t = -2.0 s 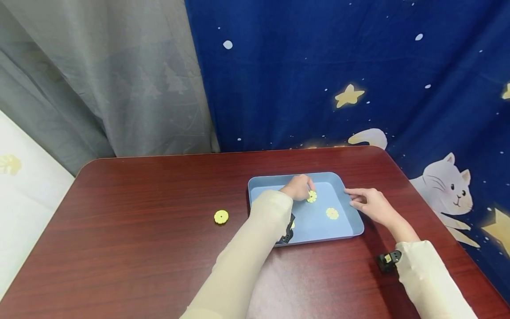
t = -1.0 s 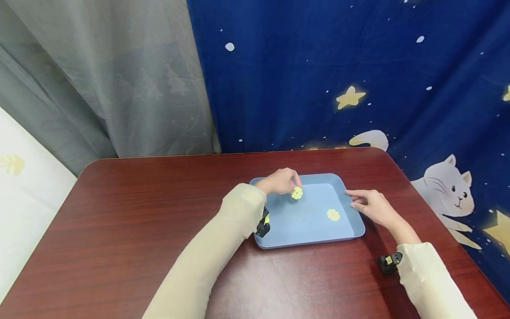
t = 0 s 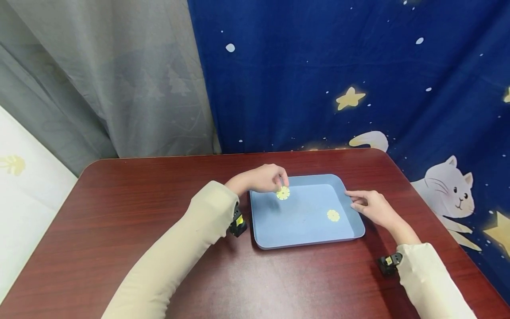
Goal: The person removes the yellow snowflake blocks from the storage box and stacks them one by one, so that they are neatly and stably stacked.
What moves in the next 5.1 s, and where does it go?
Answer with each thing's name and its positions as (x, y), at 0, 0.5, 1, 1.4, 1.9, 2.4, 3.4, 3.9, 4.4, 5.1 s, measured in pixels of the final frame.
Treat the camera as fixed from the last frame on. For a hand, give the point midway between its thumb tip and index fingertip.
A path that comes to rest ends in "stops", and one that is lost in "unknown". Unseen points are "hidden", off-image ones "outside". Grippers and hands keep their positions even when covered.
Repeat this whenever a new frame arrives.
yellow snowflake block: (283, 193) (268, 197) (253, 200) (237, 206) (223, 209) (222, 213) (222, 217) stops
left hand: (278, 188) (262, 191) (247, 195) (231, 200) (217, 204) (214, 207) (215, 213) (214, 213) (224, 205) (254, 199)

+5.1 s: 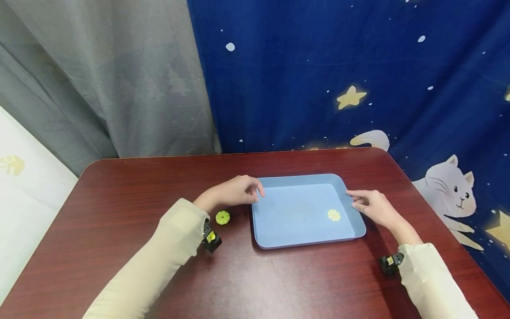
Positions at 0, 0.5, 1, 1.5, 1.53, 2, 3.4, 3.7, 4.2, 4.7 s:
left hand: (255, 199) (278, 198) (297, 200) (309, 204) (310, 204) (322, 207) (329, 214) stops

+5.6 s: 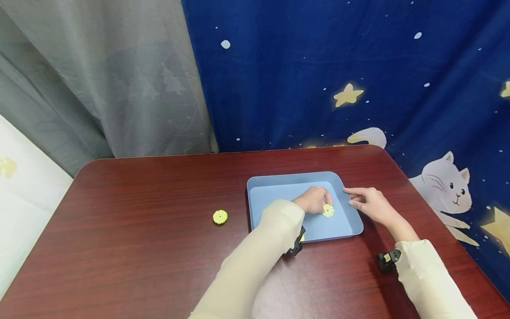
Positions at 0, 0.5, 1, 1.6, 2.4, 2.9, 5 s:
yellow snowflake block: (328, 210) (324, 207) (320, 202) (317, 200) (295, 201) (276, 204) (220, 215)
left hand: (322, 208) (319, 203) (316, 198) (313, 195) (291, 195) (271, 199) (213, 212)

